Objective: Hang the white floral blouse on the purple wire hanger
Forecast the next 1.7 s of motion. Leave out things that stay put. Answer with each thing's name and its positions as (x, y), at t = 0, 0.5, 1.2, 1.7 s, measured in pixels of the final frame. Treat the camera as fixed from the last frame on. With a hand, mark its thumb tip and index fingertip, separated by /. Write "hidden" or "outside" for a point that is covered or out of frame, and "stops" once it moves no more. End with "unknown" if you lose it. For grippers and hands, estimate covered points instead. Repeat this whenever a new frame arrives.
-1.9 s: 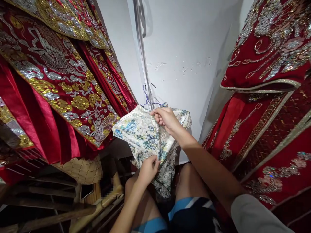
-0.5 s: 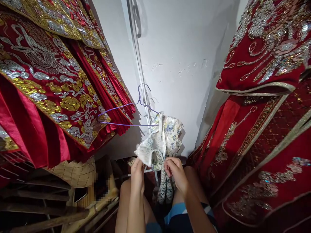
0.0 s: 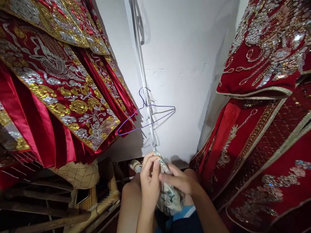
white floral blouse: (166, 191) (167, 165) (158, 164) (153, 155)
left hand: (158, 161)/(162, 164) (156, 193)/(154, 200) (138, 163)/(131, 173) (122, 148)/(123, 152)
right hand: (160, 173)/(155, 172) (164, 134)/(161, 131) (161, 124)/(155, 123) (164, 128)/(165, 132)

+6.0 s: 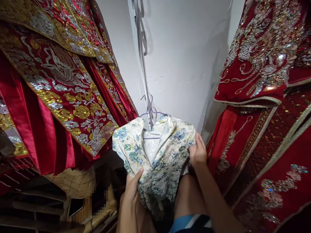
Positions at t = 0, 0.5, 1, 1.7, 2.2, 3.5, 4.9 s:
white floral blouse: (155, 159) (151, 158) (151, 157) (154, 153) (153, 152) (161, 149) (167, 177)
left hand: (143, 168)/(138, 161) (149, 171)/(143, 161) (151, 172)/(145, 162) (163, 174)/(164, 173) (163, 177)/(164, 182) (124, 153)/(125, 155) unknown

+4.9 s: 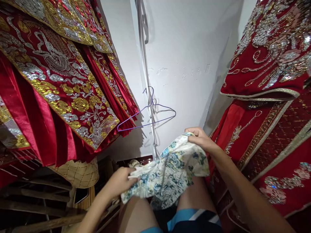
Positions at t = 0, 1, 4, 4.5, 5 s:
white floral blouse: (168, 172) (156, 155) (153, 158) (148, 158) (153, 152)
right hand: (188, 140)/(191, 141) (170, 131)/(168, 133) (173, 172)/(172, 180) (162, 160)/(164, 171) (165, 169)/(166, 179)

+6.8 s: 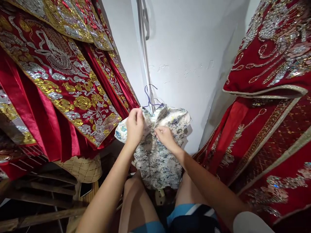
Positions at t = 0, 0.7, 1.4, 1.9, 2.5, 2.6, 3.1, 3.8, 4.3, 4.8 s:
white floral blouse: (155, 146) (165, 154) (169, 187) (171, 170) (159, 164) (156, 164) (155, 155) (156, 151) (163, 142) (158, 146)
purple wire hanger: (151, 105) (151, 105) (151, 105) (151, 105) (151, 105) (151, 105) (151, 105) (154, 113) (151, 110) (149, 110)
left hand: (140, 111)/(142, 116) (134, 150)/(138, 152) (164, 161)/(169, 159) (154, 179)/(152, 162) (141, 164)/(137, 172) (138, 159)/(133, 167) (119, 149)/(122, 150) (131, 121)/(134, 116) (126, 121)/(127, 121) (121, 127)/(121, 124)
right hand: (155, 129)/(156, 135) (173, 167)/(174, 177) (171, 175)/(171, 171) (164, 148)/(164, 151) (161, 118)/(156, 116) (157, 119)/(153, 119) (164, 125)/(165, 130) (179, 120)/(181, 108) unknown

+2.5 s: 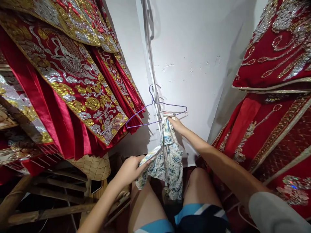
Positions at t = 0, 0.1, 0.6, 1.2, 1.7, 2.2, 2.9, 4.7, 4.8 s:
white floral blouse: (166, 162) (163, 161) (162, 153) (163, 149) (170, 140) (165, 144) (167, 137) (167, 149) (168, 144)
purple wire hanger: (155, 112) (155, 112) (155, 112) (163, 110) (159, 108) (157, 108) (154, 98) (175, 105) (175, 99)
left hand: (149, 161)/(145, 169) (146, 156)/(141, 164) (127, 147)/(129, 148) (138, 119)/(141, 115) (133, 120)/(134, 120) (128, 126)/(128, 123) (131, 118)/(129, 123) (132, 143)/(146, 143) (126, 143)/(143, 144)
right hand: (167, 117)/(162, 114) (164, 118)/(159, 117) (171, 124)/(172, 128) (185, 117)/(187, 106) unknown

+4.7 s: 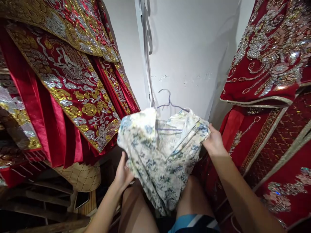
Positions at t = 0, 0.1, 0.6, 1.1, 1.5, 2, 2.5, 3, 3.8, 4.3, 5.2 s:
white floral blouse: (161, 157) (163, 152) (157, 159) (154, 157) (154, 158) (150, 158) (155, 154) (155, 147) (158, 153) (162, 152) (161, 152)
purple wire hanger: (170, 115) (170, 108) (154, 121) (158, 116) stops
left hand: (126, 150)/(141, 151) (120, 150)/(138, 151) (140, 171)/(138, 165) (154, 178)/(154, 169) (152, 179)/(151, 172) (140, 174)/(131, 171) (155, 152)/(152, 149) (159, 150)/(158, 157) (161, 129)/(160, 135) (162, 123)/(162, 129) (159, 126)/(160, 126)
right hand: (206, 122)/(203, 123) (206, 119)/(203, 120) (194, 132)/(190, 132) (163, 163)/(165, 169) (160, 173)/(163, 182) (164, 176)/(166, 183) (164, 170)/(164, 176) (166, 171)/(166, 177) (163, 178)/(164, 183) (169, 149)/(167, 154) (161, 123)/(161, 129)

